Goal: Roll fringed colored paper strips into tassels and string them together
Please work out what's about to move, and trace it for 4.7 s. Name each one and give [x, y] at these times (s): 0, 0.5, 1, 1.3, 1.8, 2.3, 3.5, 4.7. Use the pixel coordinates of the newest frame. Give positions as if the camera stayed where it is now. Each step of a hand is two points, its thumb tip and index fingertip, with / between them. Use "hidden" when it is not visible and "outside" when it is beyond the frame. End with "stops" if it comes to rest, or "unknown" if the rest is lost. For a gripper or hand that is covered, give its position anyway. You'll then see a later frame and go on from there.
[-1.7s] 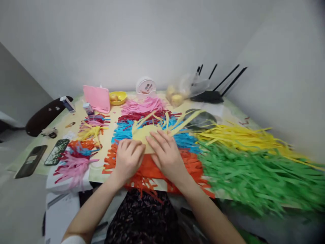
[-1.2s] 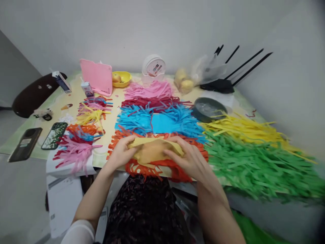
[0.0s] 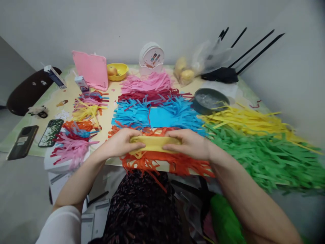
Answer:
left hand: [146, 145]/[139, 148] [140, 138]/[146, 138] [141, 141]/[140, 146] [149, 146]/[140, 152] [150, 144]/[147, 150] [145, 142]/[150, 141] [146, 142]/[151, 143] [145, 137]/[148, 137]
right hand: [163, 146]/[165, 146] [171, 140]/[168, 138] [171, 142]/[169, 145] [169, 141]/[164, 139] [172, 146]/[171, 148] [174, 142]/[169, 143] [169, 144]/[163, 142] [150, 145]/[149, 144]

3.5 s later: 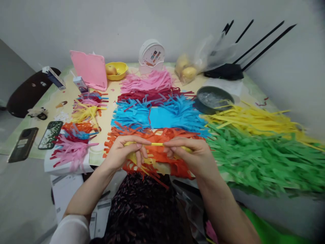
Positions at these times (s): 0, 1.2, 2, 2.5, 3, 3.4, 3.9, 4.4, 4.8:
yellow fringed paper strip: [157, 144] [148, 143] [156, 117] [150, 122] [142, 126] [142, 129] [141, 140] [142, 146] [148, 144]
left hand: [145, 146]/[150, 147] [144, 140]/[148, 140] [157, 119]/[158, 117] [150, 114]/[154, 113] [148, 118]/[150, 117] [148, 125]/[148, 125] [151, 137]/[150, 139] [152, 143]/[153, 142] [152, 144]/[148, 144]
right hand: [169, 147]/[163, 146] [149, 150]/[148, 148] [156, 125]/[152, 118] [196, 96]/[192, 98] [199, 98]/[208, 99] [167, 120]/[170, 117] [150, 140]/[154, 137] [153, 139]/[155, 143] [152, 141]/[152, 141]

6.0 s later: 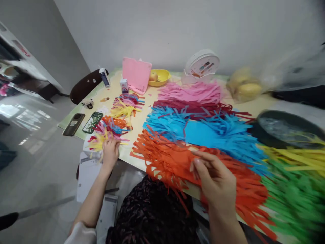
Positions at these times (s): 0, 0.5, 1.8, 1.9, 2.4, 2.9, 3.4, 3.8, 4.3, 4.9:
yellow fringed paper strip: [101, 141] [109, 140] stops
green fringed paper strip: hidden hidden outside outside outside outside outside [317, 80] [188, 135] [212, 149]
left hand: [119, 143]/[121, 142] [123, 140]/[121, 134] outside outside outside outside outside [254, 73]/[262, 69] [174, 136]/[179, 135] [201, 145]/[190, 148]
right hand: [193, 160]/[190, 154] outside/[323, 222] outside outside outside outside outside outside [202, 140]/[193, 137] [230, 150]/[230, 152]

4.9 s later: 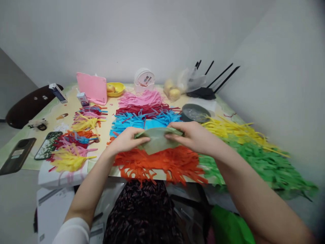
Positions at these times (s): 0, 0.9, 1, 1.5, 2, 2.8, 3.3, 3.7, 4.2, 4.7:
green fringed paper strip: [158, 139] [156, 143] [158, 143] [153, 135] [148, 141] [150, 137] stops
left hand: [151, 138]/[147, 144] [148, 144]/[142, 146] [148, 144]/[140, 146] [133, 136]/[128, 139] [142, 142]/[135, 144] [144, 140]/[139, 139] [136, 140]/[137, 146] [143, 140]/[133, 148] [143, 139]/[140, 139] [139, 140]/[141, 145]
right hand: [166, 136]/[168, 138] [181, 140]/[166, 145] [180, 144]/[165, 132] [178, 130]/[176, 132] [156, 139]/[162, 143] [162, 136]/[164, 138] [167, 141]/[163, 144] [162, 139]/[163, 139] [162, 139]/[161, 138] [162, 140]/[161, 143]

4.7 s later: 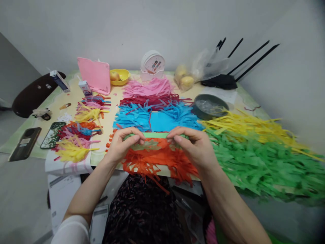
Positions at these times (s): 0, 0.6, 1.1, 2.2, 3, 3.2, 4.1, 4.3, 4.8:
green fringed paper strip: [155, 135] [155, 137] [154, 137] [150, 135] [145, 120] [144, 117] [142, 125] [140, 130] [142, 136]
left hand: [142, 136]/[143, 141] [146, 137]/[145, 136] [141, 140]/[143, 143] [146, 135]/[155, 133] unknown
right hand: [169, 137]/[167, 140] [167, 137]/[166, 137] [168, 139]/[164, 140] [152, 139]/[152, 142] [201, 95]/[203, 95] [197, 103]/[199, 101] [150, 119]/[151, 120] [150, 122]/[150, 124] [152, 129]/[150, 130]

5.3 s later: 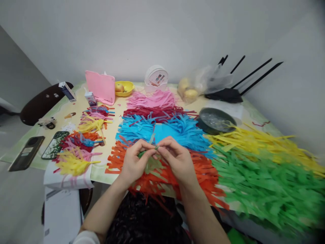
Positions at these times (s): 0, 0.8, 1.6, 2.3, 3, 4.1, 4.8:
green fringed paper strip: [152, 157] [150, 156] [64, 110] [93, 121] stops
green fringed paper strip: hidden hidden hidden hidden [319, 195] outside [160, 140]
left hand: [156, 149]/[154, 152] [158, 153]/[155, 149] [69, 109]/[72, 107] [149, 110]/[144, 109] outside/[311, 203] [295, 101]/[295, 101] [149, 144]/[153, 144]
right hand: [157, 148]/[156, 149] [158, 148]/[157, 150] [158, 150]/[152, 151] outside [322, 197]/[309, 192] [314, 206]/[297, 196] [160, 157]/[155, 142]

